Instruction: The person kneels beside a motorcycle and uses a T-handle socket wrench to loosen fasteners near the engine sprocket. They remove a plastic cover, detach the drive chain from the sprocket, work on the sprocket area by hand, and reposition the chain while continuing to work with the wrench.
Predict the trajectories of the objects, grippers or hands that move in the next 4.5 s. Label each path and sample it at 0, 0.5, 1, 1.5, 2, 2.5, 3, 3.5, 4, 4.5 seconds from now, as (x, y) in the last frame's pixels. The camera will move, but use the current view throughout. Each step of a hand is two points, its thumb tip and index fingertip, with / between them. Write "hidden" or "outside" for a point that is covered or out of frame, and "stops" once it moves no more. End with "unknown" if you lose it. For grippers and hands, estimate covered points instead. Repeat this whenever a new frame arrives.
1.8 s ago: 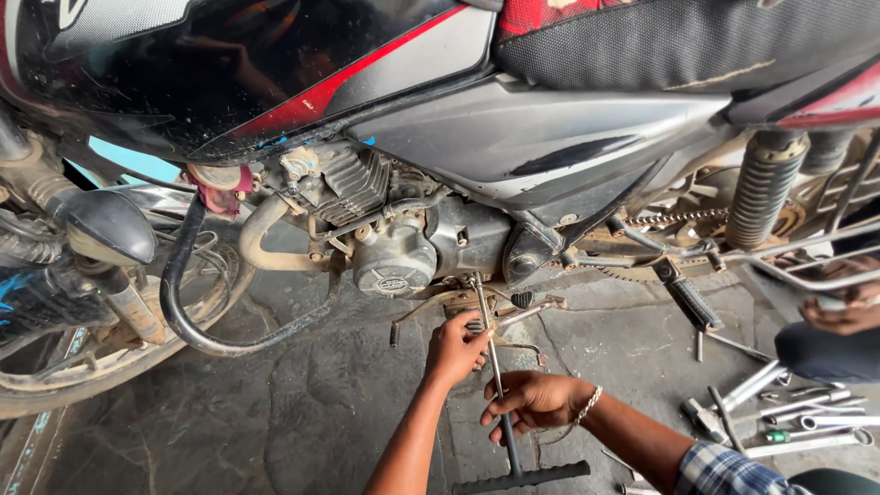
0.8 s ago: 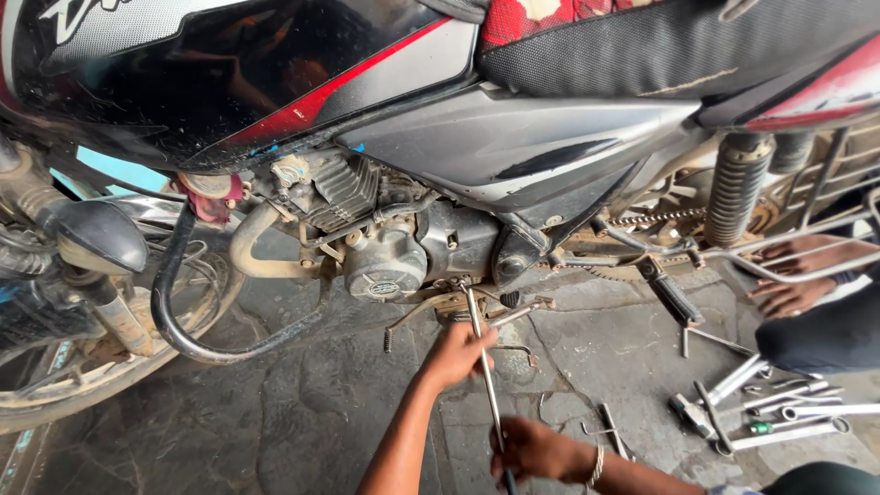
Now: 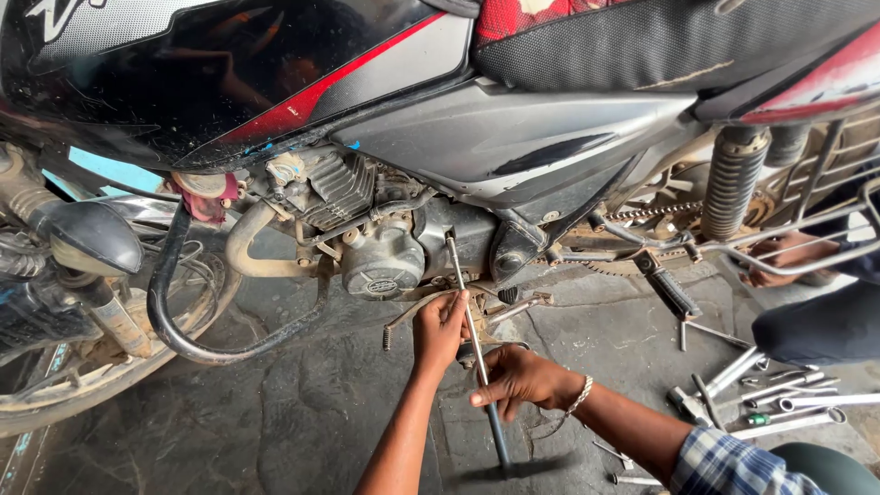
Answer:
long T-handle socket wrench with black grip: (478, 360) (526, 414) (556, 436) stops
grey plastic sprocket cover: (457, 237) (457, 237) (457, 237) (444, 251) (433, 247) (433, 250) (425, 250) (432, 248) (426, 240) (416, 244)
left hand: (467, 294)/(472, 309) (444, 304)/(436, 300) (440, 297)/(419, 291) (442, 288)/(436, 290) (441, 287)/(430, 285) (445, 289)/(432, 290) (428, 294)/(422, 289) (432, 289)/(433, 290) (432, 283)/(436, 289) (444, 294)/(428, 290)
right hand: (479, 401)/(483, 395) (531, 461)/(540, 462) (489, 310)/(495, 302) (459, 256)/(464, 204) (445, 264)/(441, 206) (449, 264)/(440, 212) (438, 270)/(426, 210) (427, 269)/(438, 212) (414, 274)/(432, 216) (420, 280)/(435, 219)

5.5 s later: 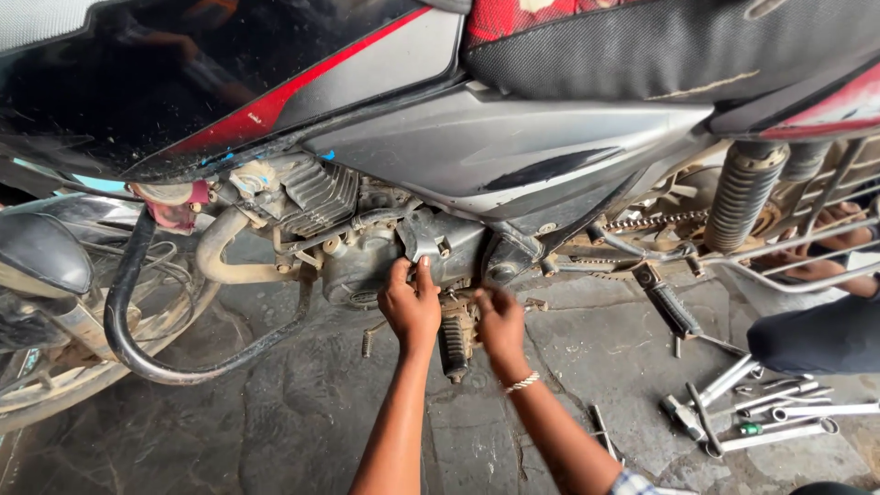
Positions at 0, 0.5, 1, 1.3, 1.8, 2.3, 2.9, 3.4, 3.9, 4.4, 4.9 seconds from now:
grey plastic sprocket cover: (440, 245) (448, 249) (448, 249) (446, 251) (447, 250) (446, 248) (445, 252) (442, 264) (445, 286) (442, 314) (403, 287)
left hand: (428, 257)/(422, 265) (439, 258)/(430, 275) (438, 274)/(423, 296) (436, 276)/(421, 298) (432, 276)/(424, 288) (431, 269)/(418, 277) (425, 263)/(414, 278) (420, 270)/(408, 284) (420, 285)/(410, 296) (426, 333)/(415, 330) (386, 305)/(392, 312)
right hand: (477, 293)/(482, 281) (480, 273)/(483, 268) (457, 277)/(455, 264) (461, 280)/(451, 268) (460, 287)/(450, 272) (476, 311)/(476, 310) (483, 262)/(497, 243) (474, 263)/(487, 289) (473, 298)/(471, 303) (473, 336)/(481, 340) (443, 269)/(459, 286)

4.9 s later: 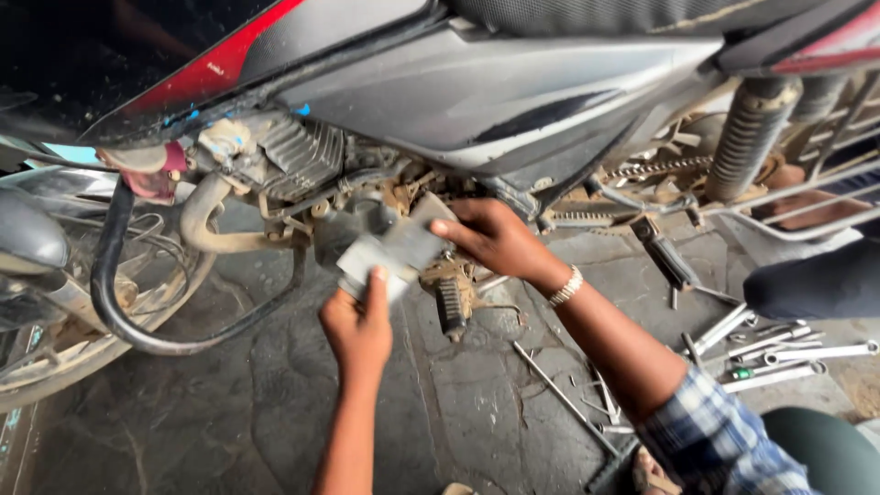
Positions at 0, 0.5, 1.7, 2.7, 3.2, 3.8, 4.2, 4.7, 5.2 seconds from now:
grey plastic sprocket cover: (397, 252) (395, 320) (492, 362) (467, 352) (482, 355) (513, 377) (465, 401) (441, 373) (449, 355)
left hand: (380, 272)/(387, 279) (368, 324)/(362, 342) (423, 307)/(399, 293) (458, 335)/(448, 318) (433, 312)/(426, 299) (433, 318)/(424, 304) (428, 313)/(419, 300) (425, 316)/(413, 300) (503, 329)/(484, 270)
right hand: (438, 229)/(457, 247) (437, 330)/(454, 345) (529, 403)/(536, 417) (490, 394)/(462, 346) (491, 345)/(483, 347) (544, 374)/(504, 403) (477, 409)/(473, 398) (453, 406)/(444, 351) (547, 412)/(536, 402)

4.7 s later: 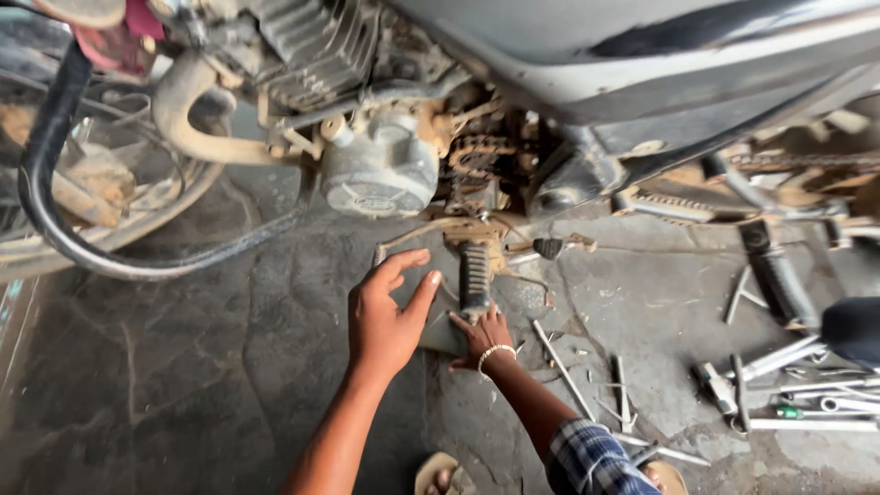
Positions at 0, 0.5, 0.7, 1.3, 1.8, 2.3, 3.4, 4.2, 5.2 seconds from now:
steel pliers: hidden hidden hidden hidden hidden (817, 368) hidden hidden (624, 374)
steel T-handle socket wrench: (800, 386) (800, 386) (800, 386) (800, 386) (779, 396) (761, 403) (840, 437) stops
left hand: (439, 278)/(428, 255) (533, 313)/(527, 236) (578, 316)/(570, 232) (547, 356)/(548, 312) (547, 368)/(547, 349) (596, 382)/(588, 349) (574, 342)/(573, 296) (604, 450)/(586, 431) (636, 302)/(619, 326)
right hand: (453, 373)/(454, 312) (555, 400)/(545, 387) (611, 391)/(600, 385) (691, 388)/(697, 397) (731, 347)/(739, 340) (766, 367)/(763, 363) (596, 428)/(593, 414) (650, 407)/(650, 411) (621, 362)/(621, 353)

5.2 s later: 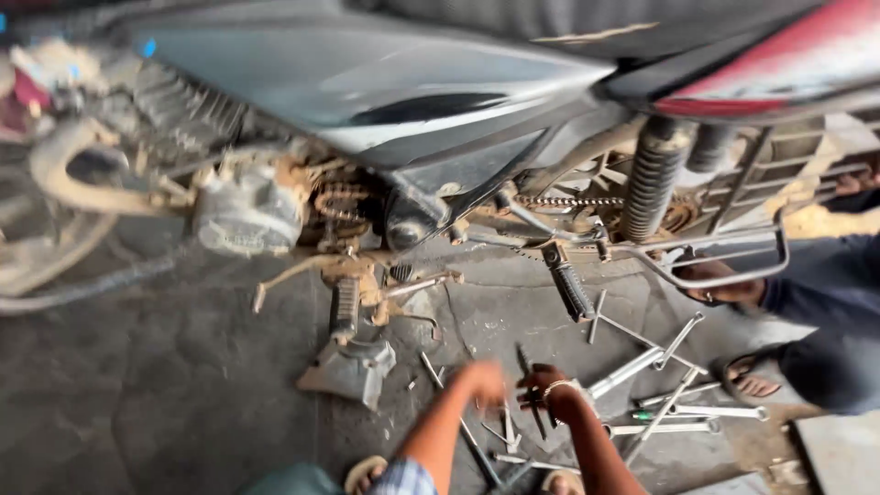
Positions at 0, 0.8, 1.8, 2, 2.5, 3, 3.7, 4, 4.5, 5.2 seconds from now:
steel pliers: (531, 391) (539, 347) (534, 336) (533, 336) (513, 323) (509, 327) (510, 327) (514, 336) (501, 346) (509, 329)
rusty drive chain: (567, 202) (544, 218) (536, 223) (538, 224) (554, 235) (549, 239) (545, 239) (544, 242) (535, 235) (547, 240)
left hand: (522, 320)/(513, 344) (525, 242)/(526, 246) (492, 241)/(486, 240) (490, 244)/(485, 243) (502, 271)/(500, 270) (500, 269)/(503, 270) (495, 274)/(496, 271) (493, 278)/(495, 274) (490, 269)/(488, 267) (497, 274)/(500, 274)
right hand: (526, 379)/(527, 372) (543, 370)/(546, 341) (543, 365)/(543, 329) (541, 366)/(538, 329) (521, 354)/(516, 322) (521, 352)/(512, 323) (518, 336)/(505, 323) (521, 341)/(504, 330) (510, 369)/(499, 349) (514, 356)/(502, 335)

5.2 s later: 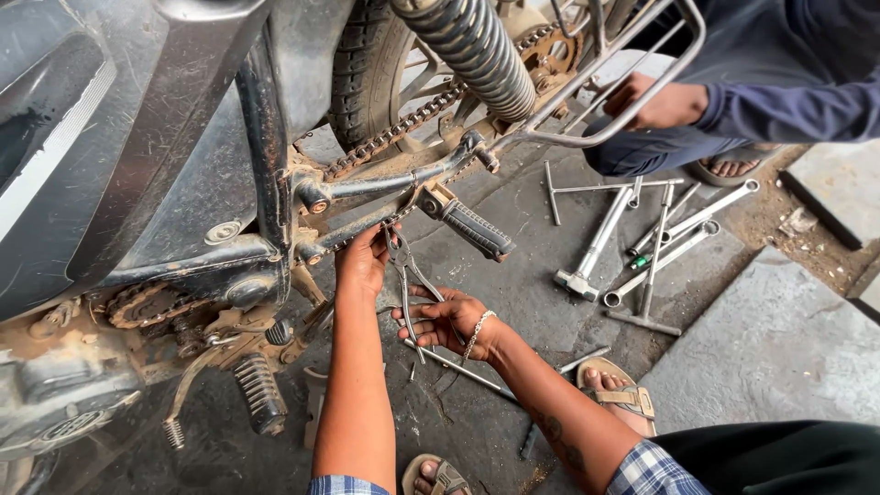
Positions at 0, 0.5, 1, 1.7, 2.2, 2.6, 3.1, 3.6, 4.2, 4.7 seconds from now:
steel pliers: (408, 281) (405, 283) (407, 282) (403, 282) (407, 291) (405, 283) (405, 286) (401, 288) (405, 283) (428, 282)
rusty drive chain: (364, 176) (367, 174) (368, 177) (373, 175) (373, 175) (377, 176) (399, 165) (405, 161) (399, 167) (393, 169)
left hand: (376, 223)/(381, 221) (378, 224)/(381, 222) (378, 224)/(380, 219) (376, 227)/(380, 221) (377, 227)/(385, 222) (376, 224)/(381, 216) (376, 223)/(381, 219) (371, 230)/(375, 220) (375, 231)/(373, 219) (361, 234)/(365, 224)
right hand: (425, 308)/(408, 289) (420, 304)/(404, 290) (427, 291)/(408, 287) (415, 295)/(393, 302) (425, 311)/(411, 297) (422, 302)/(408, 293) (421, 294)/(403, 296) (414, 293)/(396, 298) (421, 282)/(396, 293) (432, 293)/(423, 298)

